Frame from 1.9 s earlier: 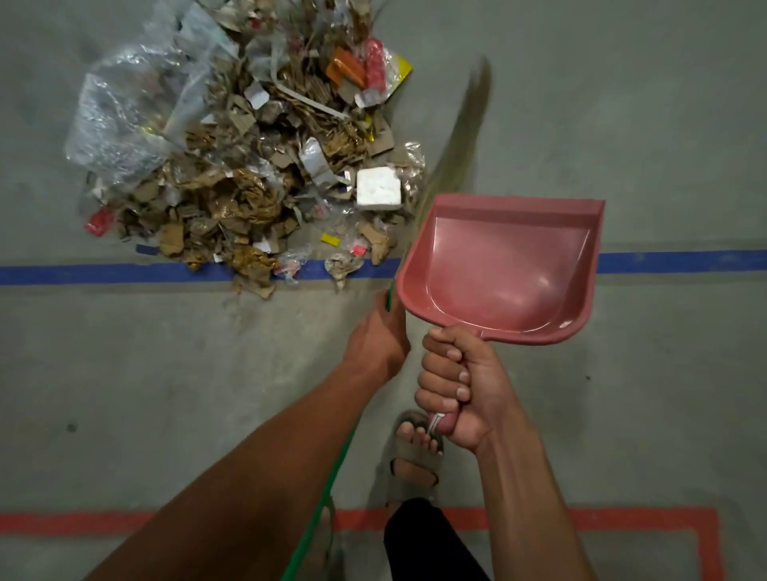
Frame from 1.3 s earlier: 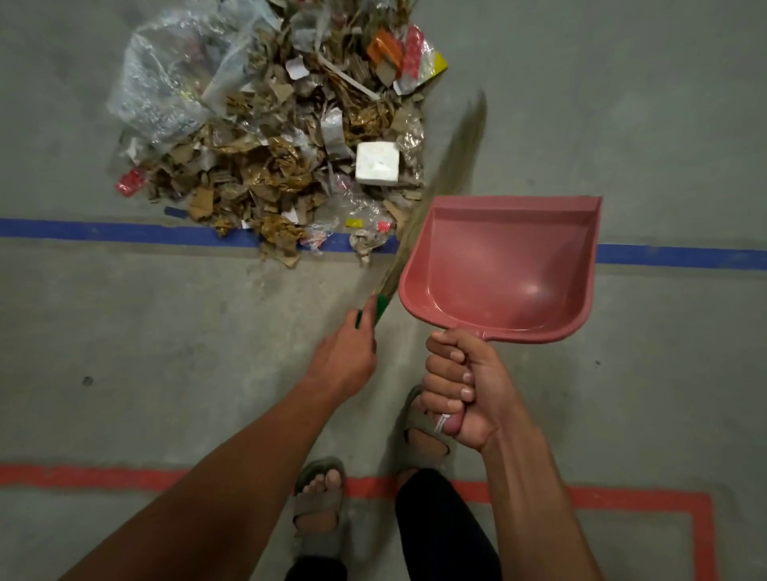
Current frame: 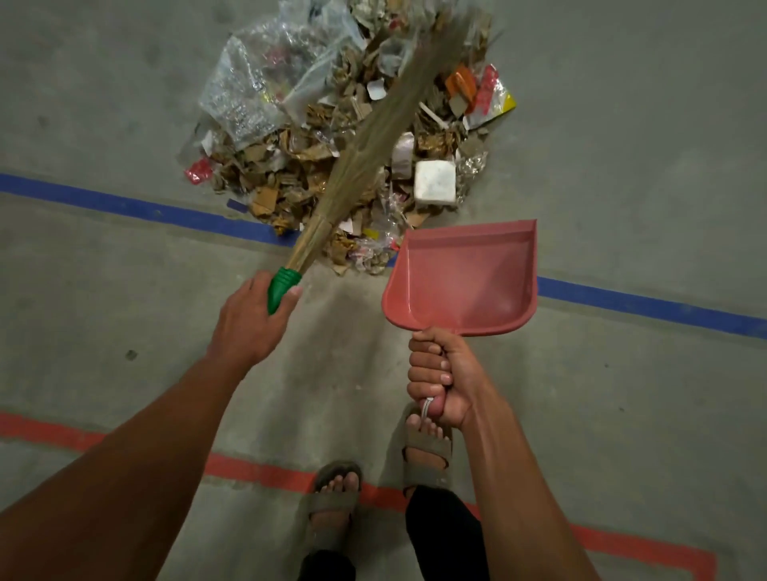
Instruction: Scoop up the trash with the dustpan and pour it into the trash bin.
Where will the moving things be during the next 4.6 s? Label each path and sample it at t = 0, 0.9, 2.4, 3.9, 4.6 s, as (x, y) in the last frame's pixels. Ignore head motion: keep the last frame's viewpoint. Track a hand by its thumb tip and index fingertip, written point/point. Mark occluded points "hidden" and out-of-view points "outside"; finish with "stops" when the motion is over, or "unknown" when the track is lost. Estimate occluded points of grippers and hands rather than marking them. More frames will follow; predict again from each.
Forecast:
grass broom with green handle: (330, 216) (288, 195) (330, 197) (320, 213) (326, 236)
pink plastic dustpan: (463, 283) (342, 301) (345, 250) stops
bunch of cardboard and plastic scraps: (363, 234) (363, 234) (359, 236) (359, 249) (363, 252)
left hand: (297, 287)/(276, 295) (272, 235)/(263, 219) (290, 224)/(292, 210) (274, 245)/(279, 227) (280, 266)/(287, 248)
right hand: (414, 339)/(439, 351) (317, 341)/(333, 347) (327, 285)/(344, 290) stops

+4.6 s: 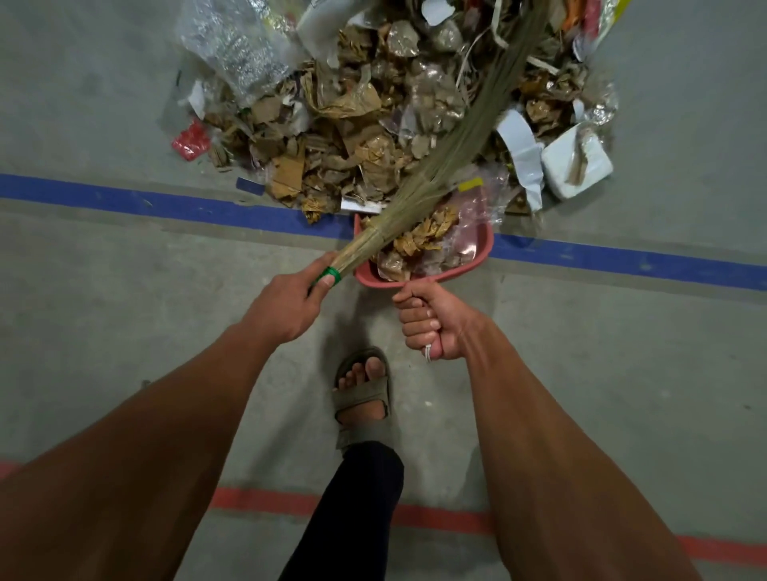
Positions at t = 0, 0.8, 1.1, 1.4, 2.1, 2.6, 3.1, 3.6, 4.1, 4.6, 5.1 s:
grass broom with green handle: (386, 228) (530, 227) hidden hidden hidden hidden hidden hidden hidden outside outside
pink plastic dustpan: (424, 249) (659, 283) hidden hidden hidden hidden hidden hidden hidden outside outside
bunch of cardboard and plastic scraps: (422, 237) (530, 256) (621, 266) hidden hidden hidden hidden hidden outside outside outside
left hand: (328, 276)/(332, 248) (359, 378)/(383, 254) unknown
right hand: (394, 302)/(424, 304) (528, 466)/(643, 499) unknown

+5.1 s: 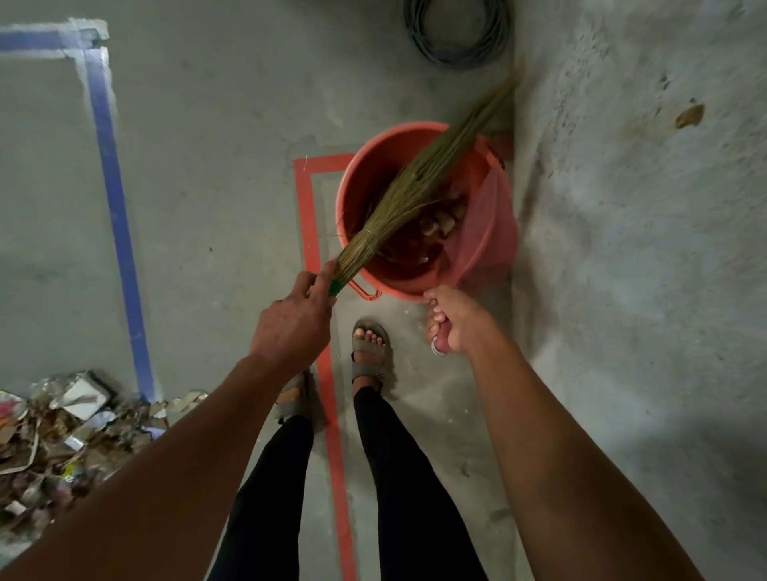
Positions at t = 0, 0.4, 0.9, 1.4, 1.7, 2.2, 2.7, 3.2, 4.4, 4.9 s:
grass broom with green handle: (378, 234) (330, 246) (216, 326) (138, 450) (181, 432) (169, 479) (155, 493) (100, 459) (110, 507) (142, 515)
pink plastic dustpan: (477, 237) (462, 232) (284, 279) (201, 381) (172, 416) (120, 457) (84, 486) (43, 481) (48, 510) (48, 537)
white foam block: (84, 398) (84, 398) (84, 398) (84, 398) (84, 398) (84, 398) (84, 398) (50, 421) (17, 470) (17, 470)
left hand: (334, 299)/(327, 258) (304, 318)/(291, 285) (230, 379)/(212, 354) (178, 473)/(154, 466) (207, 472)/(191, 459) (211, 508)/(192, 503) (197, 516)/(178, 512) (145, 464)/(126, 464) (157, 515)/(140, 516) (181, 531)/(163, 528)
right hand: (427, 301)/(436, 300) (397, 289)/(413, 303) (263, 348)/(273, 363) (210, 441)/(218, 451) (192, 470)/(200, 479) (168, 492)/(172, 495) (139, 511)/(143, 512) (103, 500)/(104, 499) (111, 530)/(112, 524) (115, 550)/(118, 545)

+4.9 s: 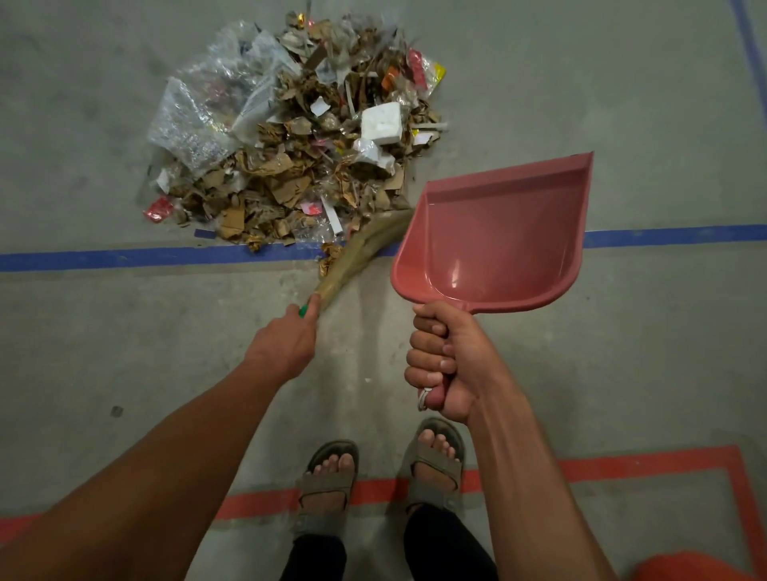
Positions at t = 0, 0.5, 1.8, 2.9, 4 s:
grass broom with green handle: (342, 271) (303, 310) (264, 194) (351, 97) (371, 178)
pink plastic dustpan: (494, 241) (448, 261) (364, 272) (391, 203) (390, 208)
white foam block: (381, 123) (381, 123) (381, 123) (381, 123) (403, 190)
bunch of paper scraps and wrappers: hidden hidden (377, 195) (377, 195) (396, 229)
left hand: (312, 324)/(313, 294) (268, 355)/(270, 326) (228, 242)/(225, 236) (333, 121)/(330, 99) (331, 189)/(341, 176)
right hand: (415, 311)/(445, 331) (380, 334)/(408, 352) (325, 328)/(356, 337) (380, 227)/(394, 238) (375, 237)/(394, 244)

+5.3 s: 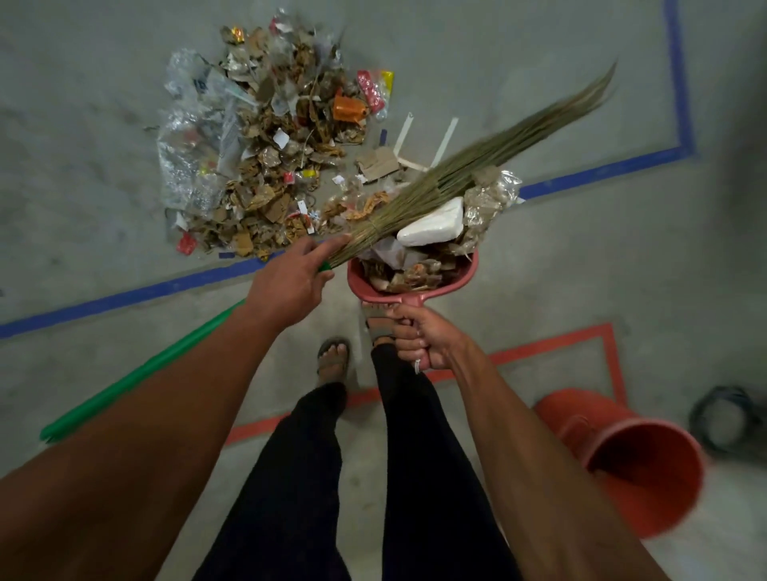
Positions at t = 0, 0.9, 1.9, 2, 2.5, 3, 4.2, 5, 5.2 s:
grass broom with green handle: (383, 225) (570, 504) outside outside outside (710, 489) (709, 474) (671, 436) (699, 435)
pink plastic dustpan: (413, 258) (564, 559) outside outside outside (695, 534) (680, 555) (660, 533) (668, 542)
white foam block: (431, 223) (641, 542) outside outside outside (697, 538) hidden (680, 475) (680, 475)
bunch of paper scraps and wrappers: (417, 252) (555, 503) outside outside outside (711, 538) (722, 519) stops
left hand: (330, 270)/(342, 232) (454, 482)/(545, 481) outside outside outside (690, 460)/(717, 476) (691, 454)/(696, 449) (641, 420)/(649, 411) (669, 422)/(671, 410)
right hand: (386, 318)/(410, 319) outside outside outside outside (662, 502)/(658, 520) (640, 499)/(644, 511) (620, 476)/(622, 484) (627, 485)/(630, 495)

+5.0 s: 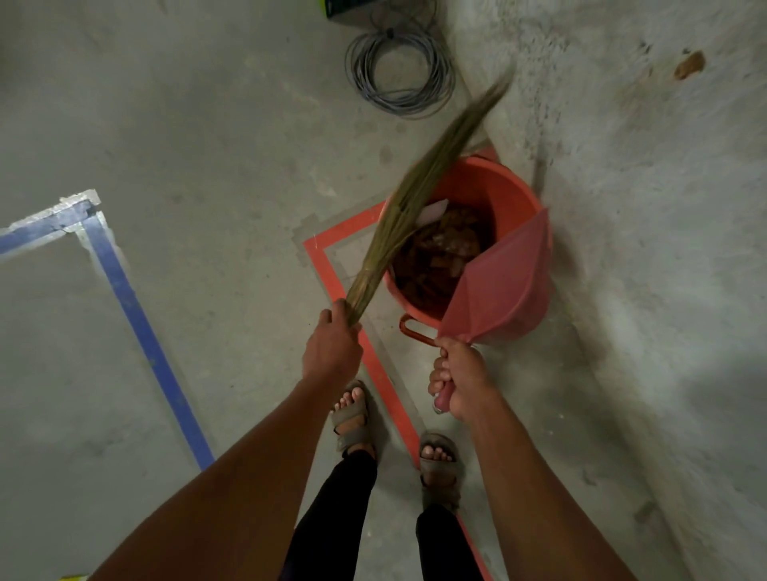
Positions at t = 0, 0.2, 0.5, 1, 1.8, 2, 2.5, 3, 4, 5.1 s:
grass broom with green handle: (373, 270) (352, 259) (335, 265) (343, 310) (343, 298) (342, 302) (345, 292) (350, 289) (354, 289) (351, 328)
pink plastic dustpan: (503, 287) (513, 279) (474, 261) (460, 270) (467, 274) (465, 282) (465, 260) (456, 267) (446, 261) (468, 291)
left hand: (355, 324)/(345, 305) (338, 316)/(328, 299) (327, 317)/(320, 311) (343, 349)/(333, 346) (346, 338)/(333, 329) (345, 341)/(333, 333) (350, 330)/(338, 323) (355, 325)/(341, 318) (359, 323)/(347, 318) (362, 374)/(348, 357)
right hand: (436, 346)/(443, 353) (446, 337)/(455, 345) (442, 301)/(462, 309) (441, 284)/(460, 288) (449, 277)/(471, 284) (449, 286)/(464, 289) (448, 271)/(466, 277) (428, 267)/(450, 277) (420, 272)/(438, 276) (441, 302)/(456, 317)

